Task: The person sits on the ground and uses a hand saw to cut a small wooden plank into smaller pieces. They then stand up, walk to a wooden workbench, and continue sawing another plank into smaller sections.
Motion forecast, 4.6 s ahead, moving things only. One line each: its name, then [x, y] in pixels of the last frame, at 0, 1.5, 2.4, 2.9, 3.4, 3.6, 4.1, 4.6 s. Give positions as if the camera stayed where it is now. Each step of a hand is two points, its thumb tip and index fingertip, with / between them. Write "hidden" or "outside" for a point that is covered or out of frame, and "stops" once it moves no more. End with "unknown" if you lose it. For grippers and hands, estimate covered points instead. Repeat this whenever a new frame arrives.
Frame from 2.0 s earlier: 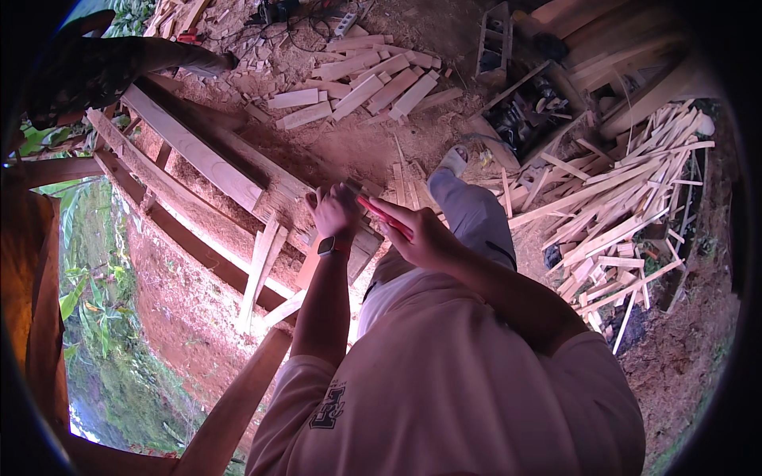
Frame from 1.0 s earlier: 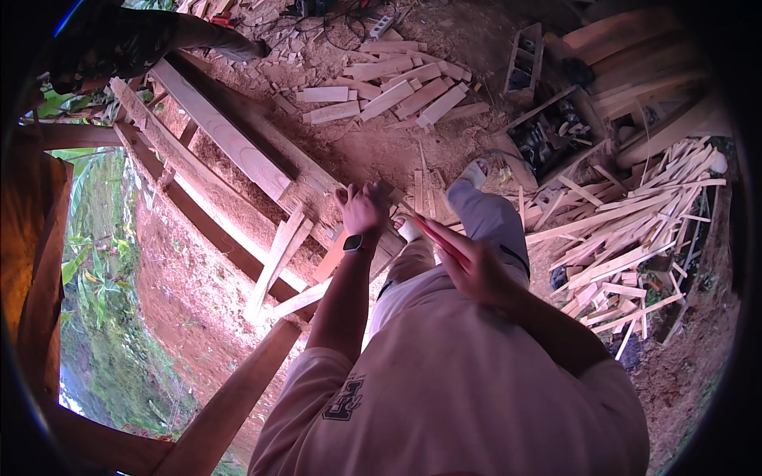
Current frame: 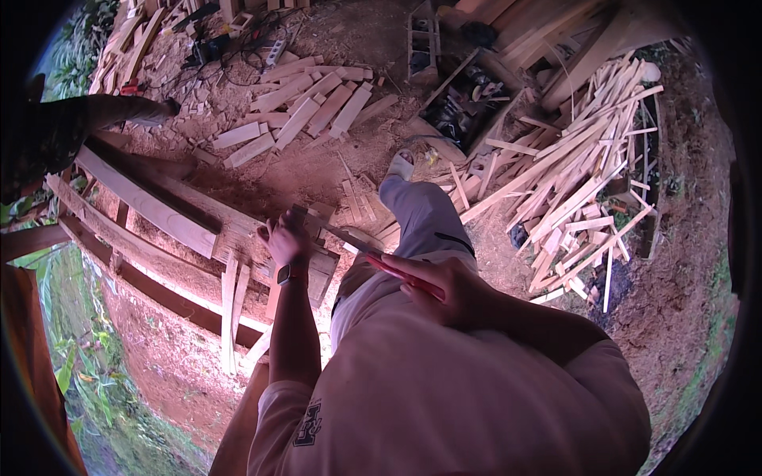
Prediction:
red-handled hand saw: [366, 255] [320, 229] [326, 231] [339, 244] [318, 223] [336, 235] [351, 237] [333, 228]
short tan wooden plank: [277, 281] [279, 280] [286, 267] [291, 267] [290, 269] [292, 268] [296, 267] [298, 264]
left hand: [292, 217]/[291, 218] [300, 220]/[294, 219] [309, 221]/[299, 221] [311, 220]/[300, 217] [313, 222]/[302, 220] stops
right hand: [402, 285]/[383, 251] [344, 251]/[330, 224] [354, 259]/[341, 229] [376, 278]/[359, 246] [347, 247]/[335, 222] [364, 259]/[351, 231] [380, 259]/[365, 229] [366, 254]/[351, 227]

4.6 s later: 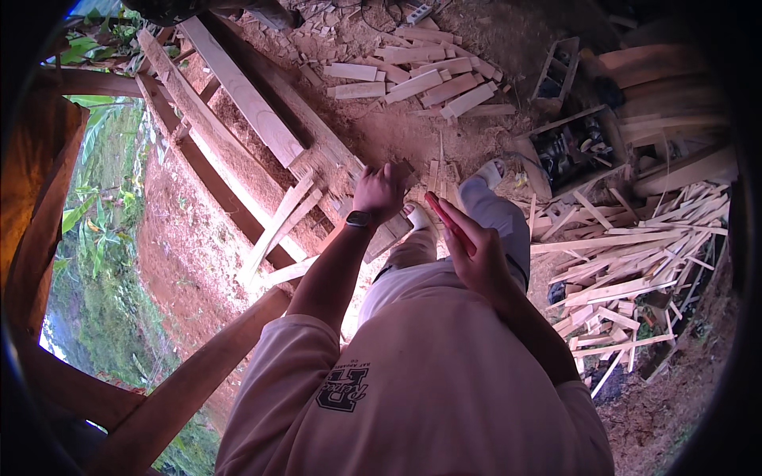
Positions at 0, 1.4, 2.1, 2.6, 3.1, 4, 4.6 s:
red-handled hand saw: [430, 198] [509, 248] [477, 177] [464, 172] [489, 142] [510, 175] [517, 171]
short tan wooden plank: [366, 215] [366, 213] [425, 237] [433, 238] [462, 211] [439, 210] [396, 223]
left hand: [401, 181]/[395, 174] [403, 177]/[394, 170] [469, 230]/[457, 186] [500, 237]/[492, 193] [499, 212]/[487, 190] [482, 197]/[474, 187] [440, 202]/[418, 196]
right hand: [449, 236]/[446, 206] [532, 301]/[534, 268] [482, 233]/[488, 221] [527, 222]/[517, 228] [515, 205]/[511, 206] [498, 193]/[499, 191] [536, 177]/[529, 181]

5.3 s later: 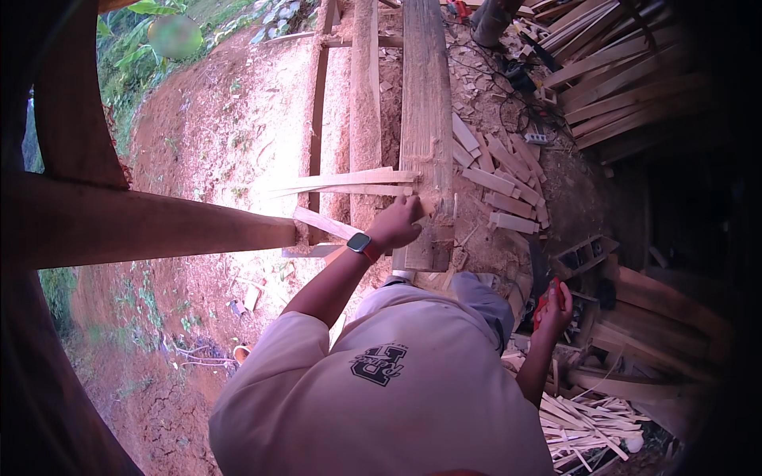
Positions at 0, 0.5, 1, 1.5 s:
red-handled hand saw: [542, 283] [538, 298] [526, 288] [522, 289]
short tan wooden plank: [387, 233] [360, 233] [349, 230] [351, 231]
left hand: [416, 225]/[414, 202] [350, 188]/[338, 188] [313, 209]/[296, 223] [333, 211]/[303, 232]
right hand: [554, 289]/[561, 282] [551, 299]/[554, 292] [541, 287]/[543, 281] [538, 290]/[539, 284]

